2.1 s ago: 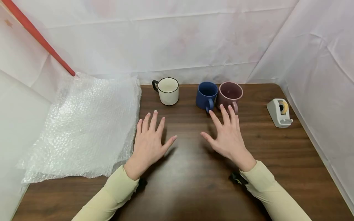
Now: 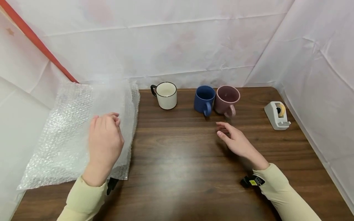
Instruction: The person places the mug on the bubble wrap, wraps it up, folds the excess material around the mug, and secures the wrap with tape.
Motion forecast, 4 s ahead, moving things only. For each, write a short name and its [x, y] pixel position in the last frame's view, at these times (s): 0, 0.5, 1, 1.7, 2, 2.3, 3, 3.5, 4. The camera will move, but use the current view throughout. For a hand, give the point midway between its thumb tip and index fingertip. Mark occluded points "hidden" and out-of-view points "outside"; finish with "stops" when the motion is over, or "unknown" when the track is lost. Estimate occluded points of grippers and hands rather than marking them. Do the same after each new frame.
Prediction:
clear bubble wrap sheet: [108, 110] [143, 114] [186, 137] [193, 151] [191, 148] stops
left hand: [111, 120] [145, 144] [164, 170] [162, 176] [145, 154] [147, 151] [145, 160] stops

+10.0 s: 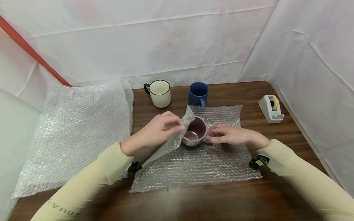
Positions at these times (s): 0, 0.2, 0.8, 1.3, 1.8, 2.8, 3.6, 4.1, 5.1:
clear bubble wrap sheet: [199, 149] [198, 149] [198, 150] [197, 149] [193, 147] [188, 148] stops
left hand: [179, 129] [181, 130] [179, 136] stops
right hand: [204, 139] [204, 139] [221, 141] [242, 158] [233, 139] [199, 124] [219, 112] [225, 111] [221, 113]

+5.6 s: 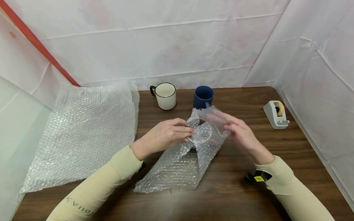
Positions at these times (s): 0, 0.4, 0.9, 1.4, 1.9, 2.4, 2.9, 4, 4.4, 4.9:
clear bubble wrap sheet: [189, 149] [188, 153] [187, 153] [188, 153] [187, 153] [193, 145] [197, 140] [199, 140] [201, 141] [203, 141]
left hand: [184, 137] [184, 136] [178, 138] [162, 162] [151, 167] [166, 147] [182, 128] [187, 124] [201, 141] [202, 142]
right hand: [215, 119] [201, 132] [195, 139] [195, 139] [194, 138] [194, 138] [195, 140] [206, 122] [205, 122] [209, 122]

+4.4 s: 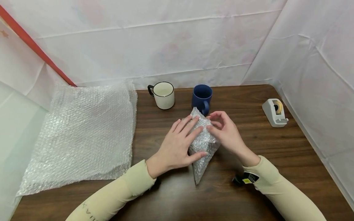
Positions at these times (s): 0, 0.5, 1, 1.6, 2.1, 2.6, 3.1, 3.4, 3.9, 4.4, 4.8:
strip of clear tape: hidden hidden hidden hidden [283, 115] [287, 113] [290, 112] [291, 117] [285, 121] [284, 122] [281, 126]
right hand: [204, 121] [207, 122] [257, 110] [278, 112] [278, 113] [280, 115] [292, 112] [296, 119] [282, 127] [279, 127] [275, 132]

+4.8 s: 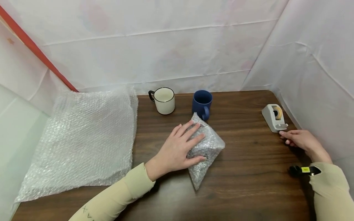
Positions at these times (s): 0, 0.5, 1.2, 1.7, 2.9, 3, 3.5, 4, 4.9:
strip of clear tape: [282, 131] [248, 130] [208, 129] [205, 130] hidden hidden hidden hidden hidden
left hand: [200, 147] [200, 148] [200, 148] [201, 148] [200, 149] [201, 149] [196, 141] [189, 139] [184, 139]
right hand: [275, 137] [247, 132] [203, 135] [203, 133] [206, 132] [207, 128] [208, 131] [202, 140] [200, 144]

